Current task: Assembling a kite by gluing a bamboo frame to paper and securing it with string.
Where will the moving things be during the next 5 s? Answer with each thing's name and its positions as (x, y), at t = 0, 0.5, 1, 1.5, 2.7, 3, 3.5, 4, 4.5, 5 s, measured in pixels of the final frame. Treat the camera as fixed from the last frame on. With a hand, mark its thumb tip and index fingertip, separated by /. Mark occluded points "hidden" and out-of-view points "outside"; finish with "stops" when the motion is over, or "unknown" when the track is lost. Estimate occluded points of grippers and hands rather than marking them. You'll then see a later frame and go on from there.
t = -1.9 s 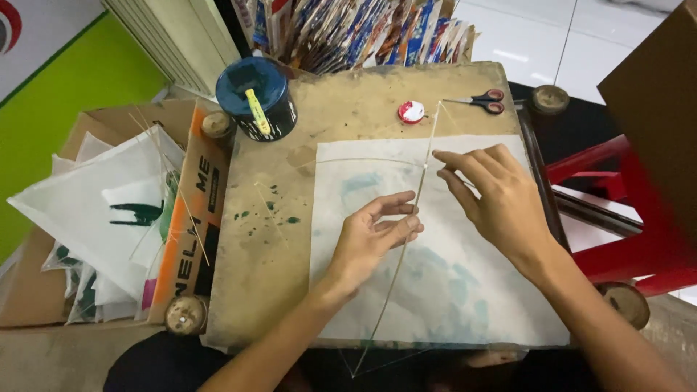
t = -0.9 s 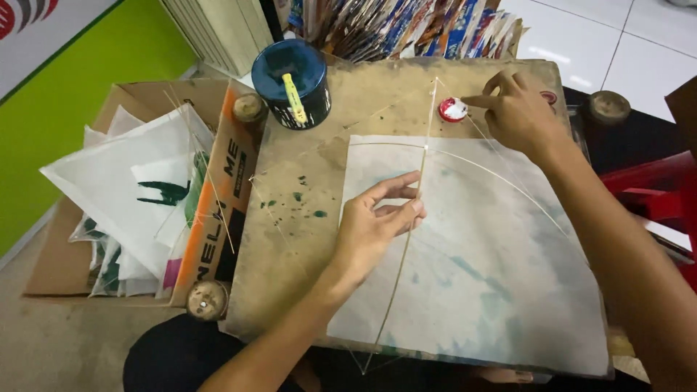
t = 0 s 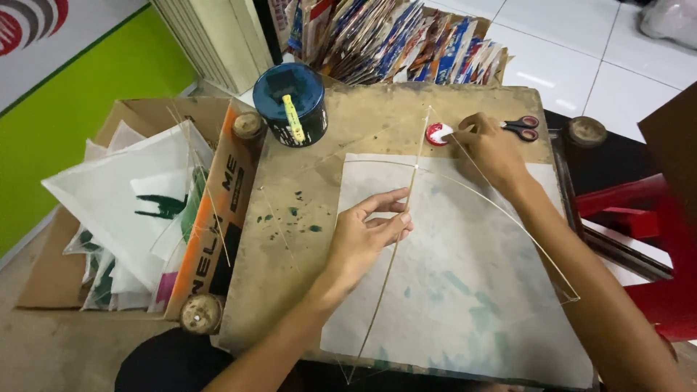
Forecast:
bamboo kite frame with string: (409, 198) (414, 198) (412, 199) (438, 220) (444, 223) (446, 223) (444, 220) (445, 220) (448, 224) (441, 219)
left hand: (408, 218)/(403, 191) (412, 217)/(413, 197) (413, 216)/(413, 195) (438, 245)/(439, 222) (441, 246)/(444, 227) (442, 246)/(444, 226) (435, 241)/(429, 217) (437, 241)/(427, 216) (439, 246)/(430, 223) (434, 239)/(424, 216)
right hand: (460, 149)/(452, 147) (447, 148)/(445, 141) (481, 140)/(461, 126) (479, 227)/(450, 206) (481, 232)/(446, 219) (489, 221)/(458, 196) (479, 237)/(441, 222) (486, 228)/(449, 218) (505, 211)/(477, 173) (481, 243)/(442, 219)

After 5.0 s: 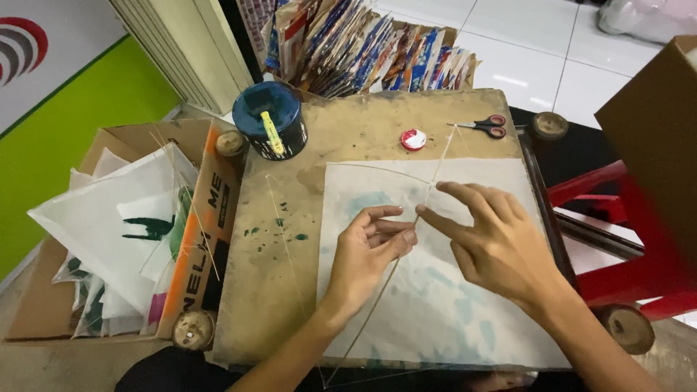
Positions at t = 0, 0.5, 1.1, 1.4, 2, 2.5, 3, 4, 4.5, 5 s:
bamboo kite frame with string: (418, 216) (428, 227) (421, 219) (424, 220) (432, 220) (426, 211) (427, 213) (420, 207) (428, 207) (419, 202)
left hand: (413, 235)/(403, 215) (418, 240)/(406, 219) (416, 234)/(402, 215) (415, 235)/(403, 218) (426, 247)/(421, 229) (419, 242)/(421, 229) (419, 241)/(403, 225) (414, 237)/(401, 223) (421, 243)/(407, 227) (414, 236)/(398, 219)
right hand: (456, 235)/(418, 215) (459, 228)/(425, 220) (471, 235)/(423, 218) (461, 233)/(421, 220) (465, 206)/(440, 189) (454, 226)/(423, 220) (466, 211)/(425, 206) (470, 223)/(440, 195) (463, 227)/(432, 197) (456, 238)/(419, 218)

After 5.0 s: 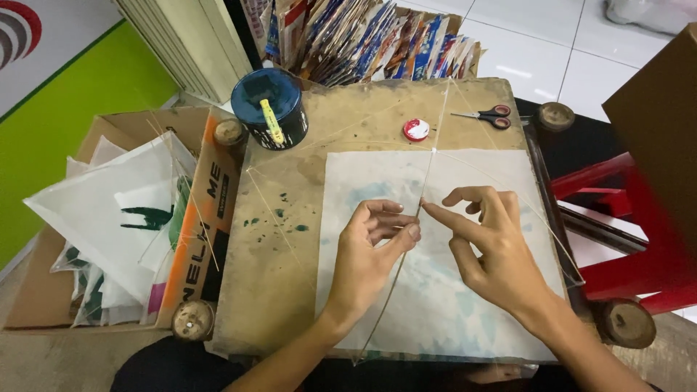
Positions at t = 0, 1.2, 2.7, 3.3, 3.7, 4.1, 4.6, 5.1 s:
bamboo kite frame with string: (423, 193) (424, 196) (422, 198) (432, 199) (438, 192) (430, 190) (425, 186) (435, 187)
left hand: (417, 227)/(401, 210) (418, 231)/(402, 210) (417, 228)/(401, 211) (422, 230)/(406, 213) (426, 236)/(426, 234) (416, 228)/(420, 222) (411, 224)/(415, 217) (418, 229)/(422, 226)
right hand: (460, 230)/(423, 208) (464, 219)/(428, 197) (465, 216)/(422, 201) (444, 215)/(422, 208) (458, 199)/(428, 204) (459, 204)/(427, 199) (457, 222)/(424, 214) (462, 215)/(447, 159)

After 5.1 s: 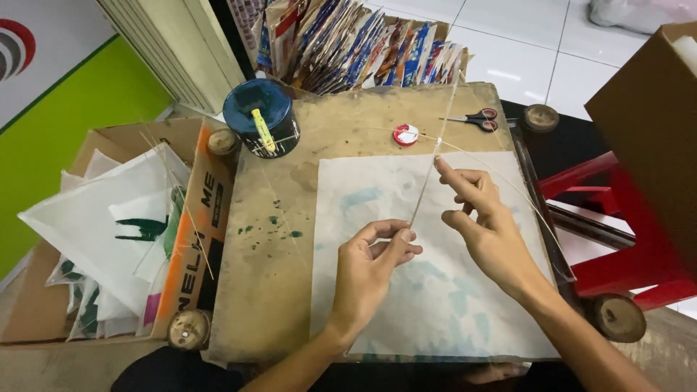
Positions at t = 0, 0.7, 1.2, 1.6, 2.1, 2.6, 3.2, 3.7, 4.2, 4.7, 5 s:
bamboo kite frame with string: (424, 188) (411, 188) (414, 190) (419, 194) (412, 187) (418, 189) (414, 180) (385, 174) (387, 176) (385, 170) (385, 168)
left hand: (408, 230)/(412, 227) (400, 225)/(405, 217) (400, 226)/(405, 217) (405, 230)/(410, 224) (399, 225)/(404, 217) (403, 230)/(406, 223) (398, 226)/(401, 220) (377, 215)/(381, 210) (381, 221)/(385, 216) stops
right hand: (451, 215)/(434, 161) (445, 225)/(406, 209) (454, 224)/(407, 211) (469, 185)/(430, 163) (453, 216)/(409, 208) (441, 204)/(406, 213) (434, 207)/(408, 210) (536, 139)/(513, 113) (431, 163)/(420, 144) (419, 147)/(409, 136) (417, 145)/(405, 136)

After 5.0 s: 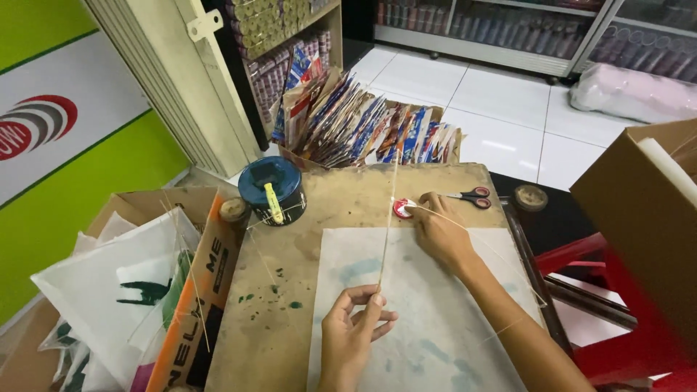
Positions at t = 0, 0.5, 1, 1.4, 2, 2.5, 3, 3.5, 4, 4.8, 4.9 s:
bamboo kite frame with string: (386, 245) (385, 246) (380, 247) (387, 252) (397, 264) (400, 264) (399, 260) (405, 264) (404, 263) (411, 274) (408, 272)
left hand: (378, 296)/(381, 292) (378, 295)/(381, 291) (375, 293)/(379, 289) (374, 297)/(382, 295) (386, 311)/(393, 302) (388, 312)/(395, 304) (387, 311)/(395, 301) (392, 317)/(401, 306) (392, 316)/(400, 308) (395, 320)/(384, 317) (393, 318)/(383, 316)
right hand: (416, 219)/(405, 210) (408, 215)/(403, 210) (436, 203)/(420, 201) (494, 257)/(477, 245) (422, 303)/(394, 283) (428, 289)/(398, 269) (431, 300)/(400, 280) (437, 280)/(408, 262) (433, 292)/(401, 280) (446, 268)/(418, 249) (444, 273)/(414, 255)

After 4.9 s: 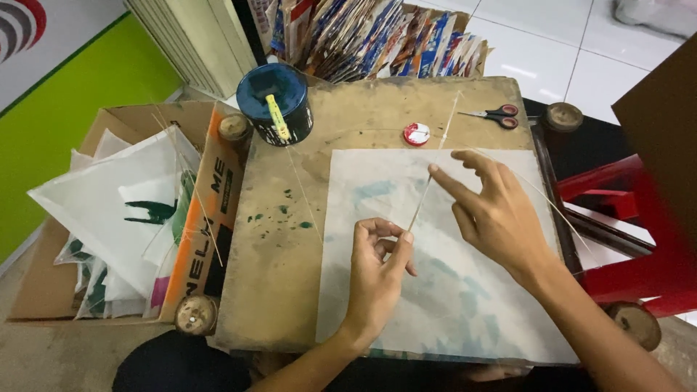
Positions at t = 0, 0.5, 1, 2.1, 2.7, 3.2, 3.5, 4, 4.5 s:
bamboo kite frame with string: (425, 191) (413, 177) (415, 170) (430, 188) (410, 172) (415, 175) (418, 174) (419, 192) (437, 189)
left hand: (406, 236)/(395, 234) (398, 233)/(384, 233) (402, 232)/(385, 229) (412, 242)/(398, 240) (400, 229)/(383, 226) (404, 233)/(382, 228) (403, 233)/(384, 231) (408, 234)/(389, 228) (423, 256)/(402, 246)
right hand: (462, 193)/(433, 172) (453, 226)/(418, 203) (442, 241)/(408, 214) (470, 177)/(439, 147) (443, 229)/(399, 219) (450, 223)/(408, 213) (455, 223)/(409, 215) (459, 223)/(410, 218) (483, 185)/(441, 163)

